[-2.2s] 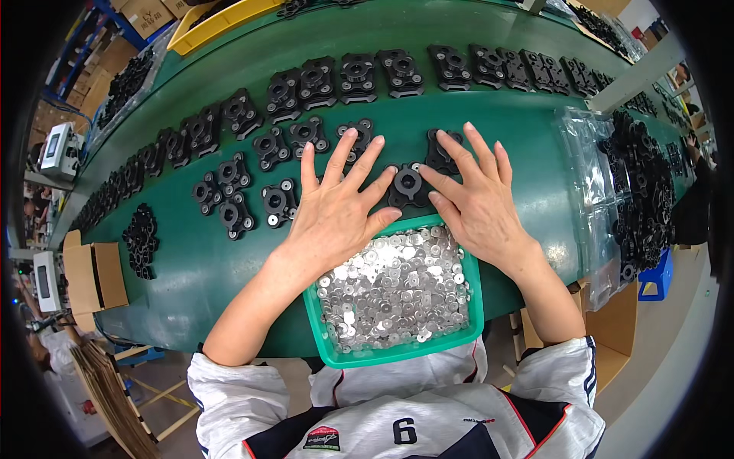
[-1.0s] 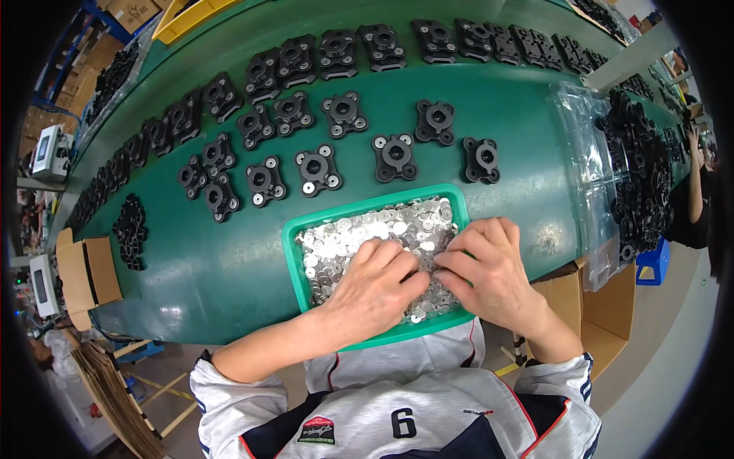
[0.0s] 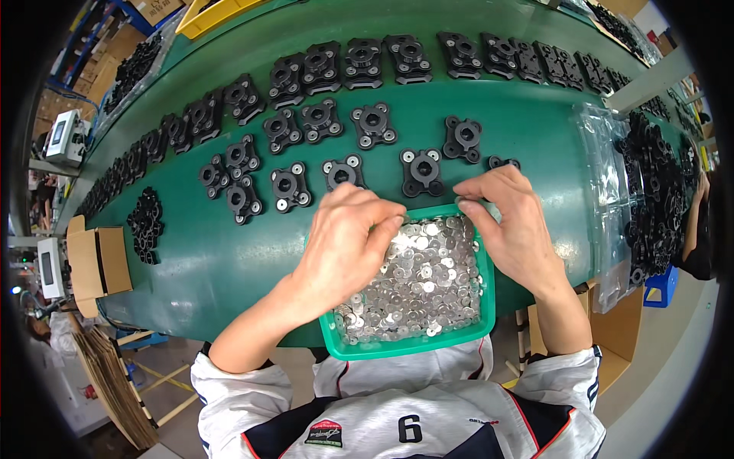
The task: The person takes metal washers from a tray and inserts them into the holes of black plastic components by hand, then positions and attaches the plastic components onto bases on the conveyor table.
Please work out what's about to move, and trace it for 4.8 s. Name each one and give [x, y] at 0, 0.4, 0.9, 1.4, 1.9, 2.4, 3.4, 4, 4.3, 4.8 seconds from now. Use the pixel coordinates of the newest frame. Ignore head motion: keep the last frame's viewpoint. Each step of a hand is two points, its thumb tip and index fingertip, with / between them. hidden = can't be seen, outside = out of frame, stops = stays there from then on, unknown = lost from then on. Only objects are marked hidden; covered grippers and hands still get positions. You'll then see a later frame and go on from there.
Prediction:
left hand: [392, 225]/[400, 215] [393, 193]/[394, 188] [399, 193]/[402, 186] [413, 220]/[410, 188] [425, 230]/[413, 187] [428, 275]/[441, 261] [426, 162]/[435, 148] [436, 134]/[442, 122] [444, 151]/[439, 122] [448, 173]/[452, 147]
right hand: [469, 209]/[463, 199] [457, 192]/[452, 188] [447, 191]/[445, 182] [441, 222]/[446, 189] [440, 221]/[440, 187] [461, 278]/[457, 264] [507, 179]/[505, 171] [489, 142]/[480, 133] [487, 149]/[476, 133] [486, 143]/[478, 123]

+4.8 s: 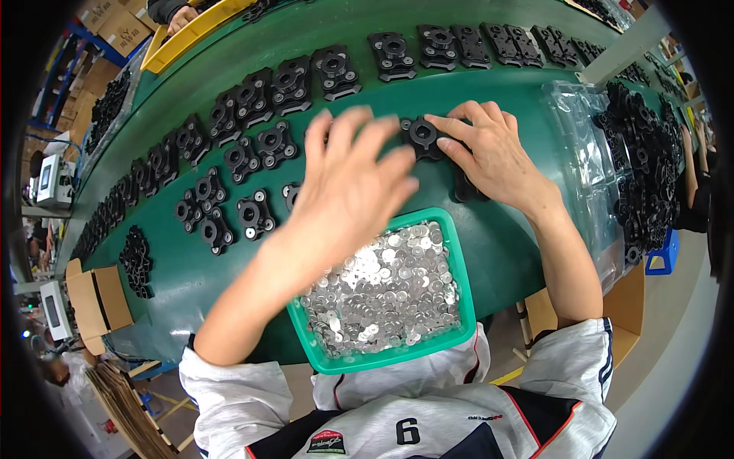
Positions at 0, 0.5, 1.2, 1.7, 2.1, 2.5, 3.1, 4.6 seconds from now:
black plastic four-hole component: [467, 184] [467, 184] [467, 184] hidden hidden hidden [488, 175] [510, 172]
left hand: [402, 184]/[403, 155] [399, 276]/[405, 271] [405, 185]/[412, 173] [416, 164]/[415, 154] [424, 189]/[416, 158] [428, 187]/[418, 154] [420, 263]/[431, 248] [466, 158]/[469, 160]
right hand: [445, 143]/[434, 122] [443, 242]/[433, 228] [446, 257]/[440, 254] [458, 158]/[457, 153] [450, 155]/[448, 148] [445, 181]/[444, 156] [482, 197]/[481, 167] [515, 175]/[517, 171]

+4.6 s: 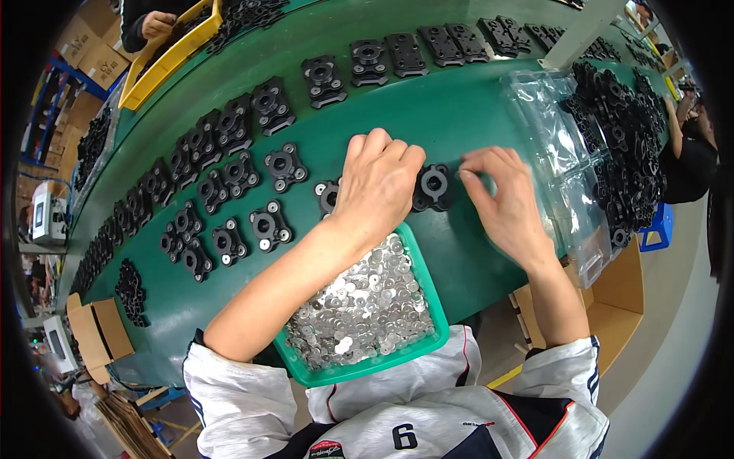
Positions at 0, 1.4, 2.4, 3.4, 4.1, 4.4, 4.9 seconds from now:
black plastic four-hole component: [432, 187] [432, 187] [432, 187] [432, 187] [432, 187] [432, 187] [462, 171]
left hand: [408, 171]/[410, 173] [395, 289]/[405, 278] [401, 291]/[411, 283] [430, 200]/[439, 191] [452, 237]/[442, 192] [468, 248]/[444, 192] [385, 342]/[362, 302]
right hand: [464, 181]/[463, 177] [450, 247]/[449, 228] [431, 295]/[428, 286] [479, 199]/[480, 192] [476, 217]/[473, 189] [480, 211]/[476, 183] [464, 185]/[464, 153]

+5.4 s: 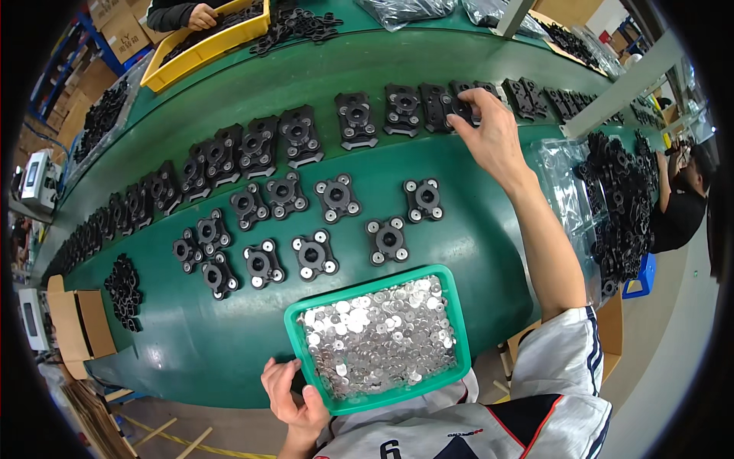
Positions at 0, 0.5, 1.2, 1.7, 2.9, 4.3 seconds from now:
black plastic four-hole component: [388, 240] [388, 240] [388, 240] [388, 240] [388, 240] [502, 104]
black plastic four-hole component: [423, 200] [423, 200] [467, 158] [477, 102] stops
black plastic four-hole component: [466, 110] [446, 106] [438, 107] stops
left hand: [314, 385]/[295, 362] [323, 383]/[308, 362] [319, 382]/[309, 363] [318, 381]/[310, 362] [336, 371]/[326, 354] [327, 368]/[321, 354]
right hand: [459, 123]/[465, 103] [444, 113]/[449, 97] [468, 173]/[472, 144] [480, 111]/[483, 93] [406, 240]/[411, 202] [495, 111]/[499, 93]

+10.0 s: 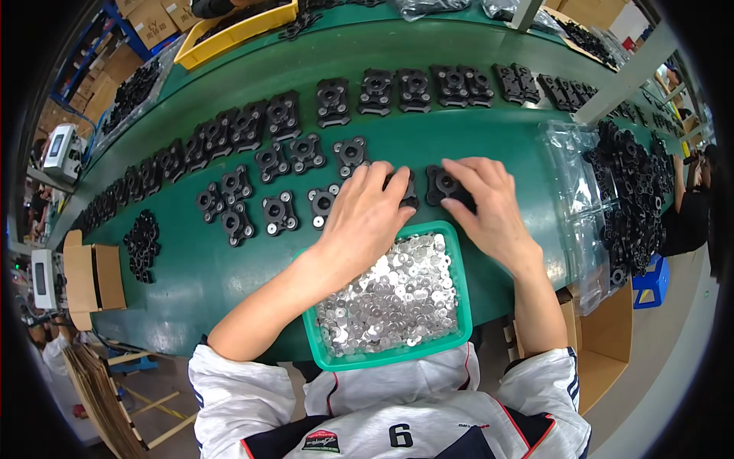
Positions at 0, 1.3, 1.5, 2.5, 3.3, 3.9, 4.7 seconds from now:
left hand: [397, 205]/[401, 180] [376, 246]/[385, 228] [372, 194]/[379, 182] [371, 193]/[387, 178] [390, 204]/[394, 179] [391, 242]/[402, 222] [402, 249]/[409, 242]
right hand: [450, 204]/[443, 175] [454, 227]/[450, 220] [448, 184]/[441, 176] [435, 192]/[426, 180] [406, 197]/[426, 187] [436, 238]/[438, 223] [439, 275]/[433, 269]

